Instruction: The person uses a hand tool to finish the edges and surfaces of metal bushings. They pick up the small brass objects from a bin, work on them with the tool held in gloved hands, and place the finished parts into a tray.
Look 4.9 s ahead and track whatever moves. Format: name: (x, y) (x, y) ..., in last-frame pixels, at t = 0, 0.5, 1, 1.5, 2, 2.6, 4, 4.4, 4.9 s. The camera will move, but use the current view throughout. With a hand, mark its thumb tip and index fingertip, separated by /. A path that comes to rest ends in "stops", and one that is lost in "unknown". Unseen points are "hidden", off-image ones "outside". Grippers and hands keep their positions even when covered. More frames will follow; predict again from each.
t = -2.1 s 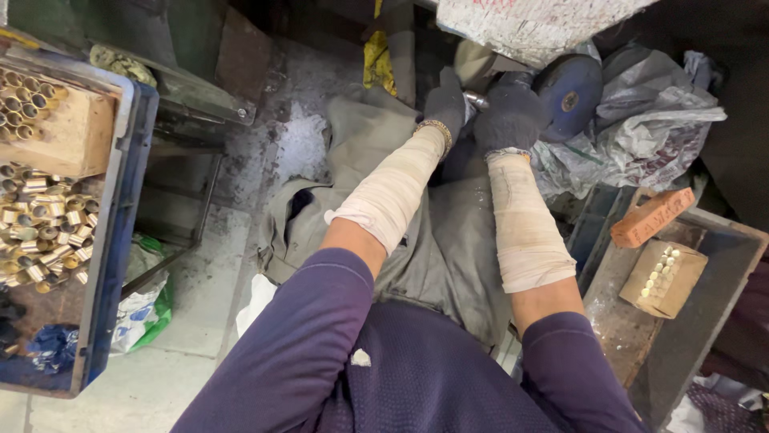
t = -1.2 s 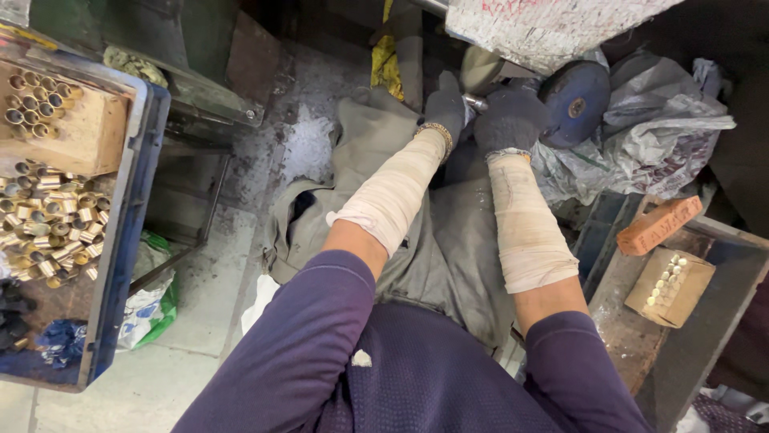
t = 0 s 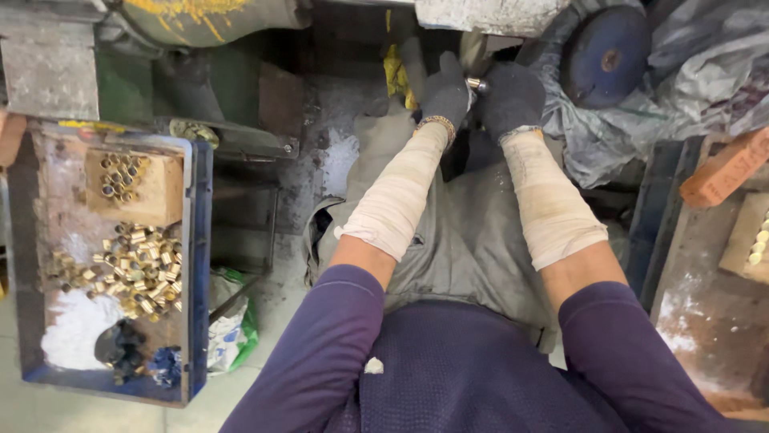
wooden-handled holder tool: (483, 87) (481, 90) (471, 89) (454, 157) (257, 169) hidden (452, 172) (423, 178) (406, 185)
small brass bushing: (472, 83) (468, 88) (460, 84) (486, 130) (259, 133) hidden hidden hidden hidden
left hand: (464, 80)/(451, 66) (465, 89)/(442, 70) (454, 76)/(442, 60) (444, 194)/(427, 153) (257, 191)/(253, 177) (130, 236)/(118, 232) (152, 233)/(141, 241) (153, 251)/(148, 251) (144, 239)/(158, 233)
right hand: (480, 99)/(491, 95) (485, 90)/(493, 87) (477, 91)/(481, 89) (433, 163)/(423, 132) (378, 224)/(365, 178) (393, 191)/(385, 159) (418, 188)/(411, 160) (394, 196)/(383, 175) (385, 201)/(388, 178)

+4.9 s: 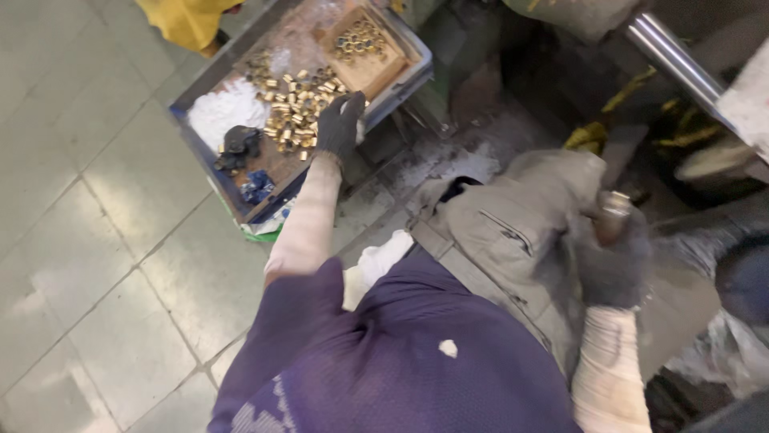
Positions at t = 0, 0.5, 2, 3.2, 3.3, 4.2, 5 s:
wooden-handled holder tool: (610, 225) (599, 236) (605, 248) (599, 214) (604, 218) (613, 219) (618, 222)
small brass bushing: hidden (597, 204) (603, 220) (592, 176) (597, 179) (609, 185) (617, 188)
orange polishing compound bar: outside outside outside outside (735, 271) (693, 235) outside
left hand: (360, 97)/(366, 101) (588, 205)/(600, 196) (588, 250)/(595, 251) (587, 215)/(601, 192) (593, 219)/(610, 196) (601, 219)/(621, 200) (609, 222)/(627, 202)
right hand: (577, 222)/(600, 207) (570, 233)/(601, 212) (571, 242)/(641, 221) outside (727, 261)/(730, 245) (693, 217)/(660, 198) outside

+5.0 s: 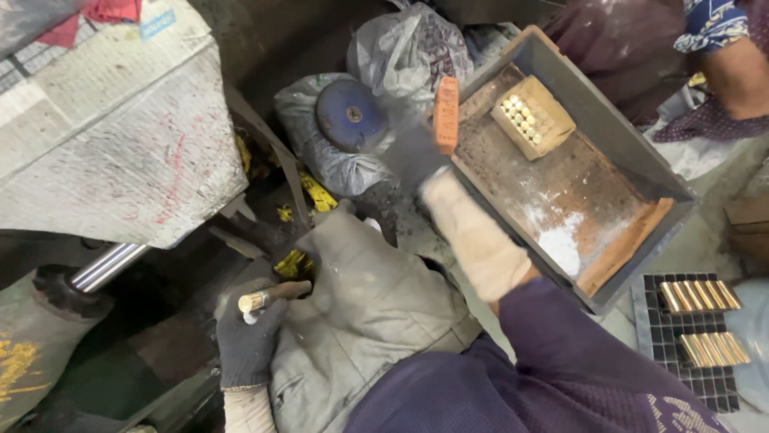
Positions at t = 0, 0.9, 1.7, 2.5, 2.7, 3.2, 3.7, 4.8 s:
wooden-handled holder tool: (285, 291) (296, 202) (295, 201) (291, 201) (289, 213) (285, 201) (295, 194) (285, 197)
small brass bushing: (251, 302) (280, 212) (293, 204) (282, 204) (282, 209) (276, 184) (281, 180) (287, 194)
small white rag: hidden (231, 257) (309, 210) (288, 217) (270, 221) (277, 246) (262, 231) (304, 196)
left hand: (283, 303)/(266, 285) (202, 244)/(228, 240) (293, 204)/(284, 208) (266, 206)/(284, 207) (236, 211)/(266, 213) (250, 228)/(257, 202) (237, 218)/(263, 209) (293, 194)/(266, 194)
right hand: (372, 149)/(387, 101) (285, 220)/(279, 204) (304, 195)/(302, 192) (286, 211)/(279, 207) (278, 225)/(263, 217) (274, 226)/(266, 213) (276, 209)/(282, 188) (291, 191)/(288, 191)

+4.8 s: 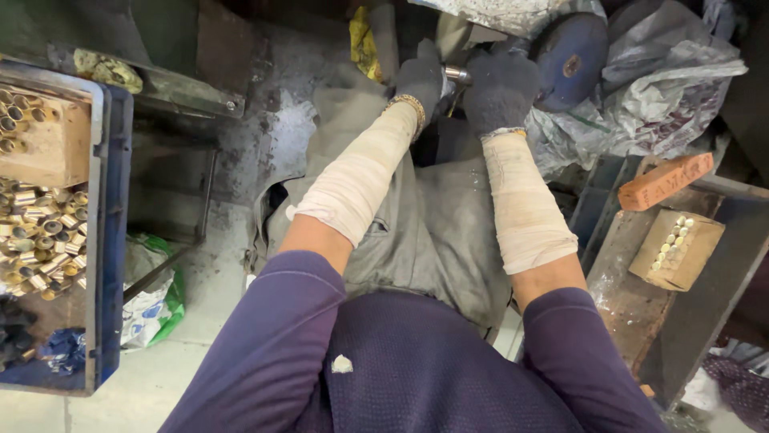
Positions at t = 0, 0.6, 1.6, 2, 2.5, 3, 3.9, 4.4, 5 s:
wooden-handled holder tool: (465, 77) (465, 80) (464, 83) (465, 79) (461, 76) (458, 81) (435, 84) (452, 81) (458, 83)
small brass bushing: (453, 72) (453, 76) (452, 78) (453, 75) (435, 73) (431, 75) (409, 82) (441, 78) (452, 79)
small white rag: (447, 88) (449, 95) (447, 94) (449, 91) (431, 92) (414, 92) (431, 95) (441, 96) (457, 94)
left hand: (444, 76)/(425, 47) (447, 83)/(429, 54) (444, 81)/(423, 59) (451, 81)/(429, 59) (422, 55)/(423, 60) (411, 47)/(435, 72) (390, 67)/(405, 81) (446, 82)/(424, 71) (453, 78)/(429, 59)
right hand: (476, 80)/(475, 75) (476, 83)/(475, 77) (471, 83)/(471, 79) (470, 76)/(473, 76) (478, 79)/(478, 80) (477, 76)/(473, 75) (448, 83)/(450, 83) (465, 83)/(468, 82) (457, 81)/(465, 86)

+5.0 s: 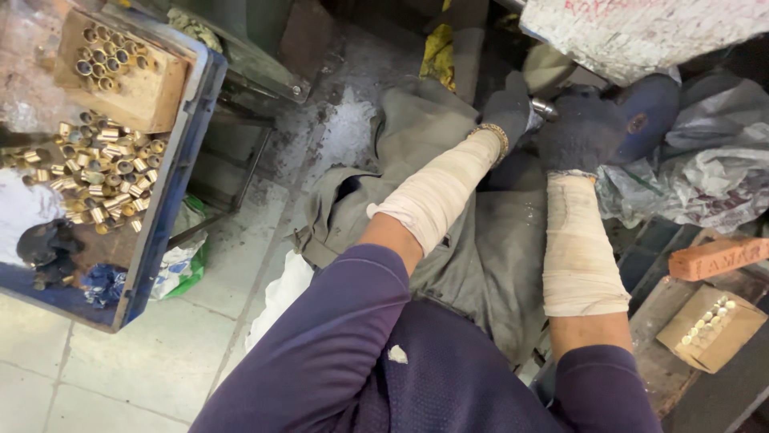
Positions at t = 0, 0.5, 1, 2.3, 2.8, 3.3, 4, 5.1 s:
wooden-handled holder tool: (550, 113) (549, 113) (554, 110) (566, 109) (559, 109) (558, 113) (553, 107) (563, 96)
small brass bushing: (538, 107) (539, 105) (545, 104) (557, 103) (549, 104) (548, 108) (546, 101) (543, 90)
small white rag: (533, 121) (535, 120) hidden hidden hidden hidden hidden (528, 106)
left hand: (535, 106)/(514, 81) (537, 112)/(516, 81) (539, 93)/(528, 86) (539, 85)/(537, 91) (538, 95)/(528, 91) (545, 100)/(528, 79) (538, 86)/(528, 83) (516, 59)/(535, 91)
right hand: (551, 111)/(557, 117) (549, 109)/(556, 111) (562, 123)/(572, 120) (556, 130)/(565, 129) (569, 121)/(585, 124) (557, 117)/(572, 115) (562, 116)/(565, 115) (570, 98)/(574, 94)

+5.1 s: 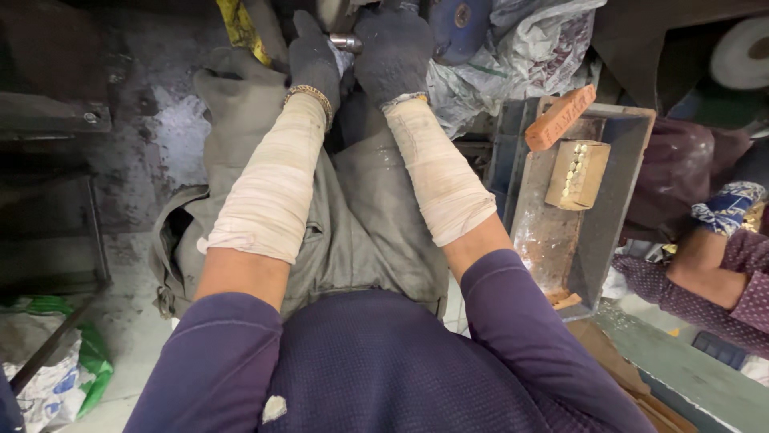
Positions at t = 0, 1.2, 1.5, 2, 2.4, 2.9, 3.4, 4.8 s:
wooden-handled holder tool: (354, 43) (375, 285) (369, 286) (373, 222) (353, 74) (352, 65) (353, 65) (352, 56)
small brass bushing: (340, 41) (381, 244) (374, 248) (370, 196) (346, 65) (345, 62) (344, 61) (344, 53)
small white rag: (342, 60) (367, 201) (362, 192) (352, 163) (351, 79) (353, 78) (353, 78) (354, 68)
left hand: (300, 15)/(342, 41) (385, 181)/(394, 158) (367, 180)/(385, 159) (360, 150)/(368, 129) (351, 75)/(322, 39) (320, 39)/(327, 46) (330, 51)/(321, 46) (311, 30)/(328, 42)
right hand: (362, 44)/(364, 38) (352, 294)/(338, 283) (347, 297)/(333, 287) (348, 253)/(336, 228) (361, 69)/(360, 60) (362, 63)/(368, 64) (361, 64)/(368, 62) (362, 57)/(371, 53)

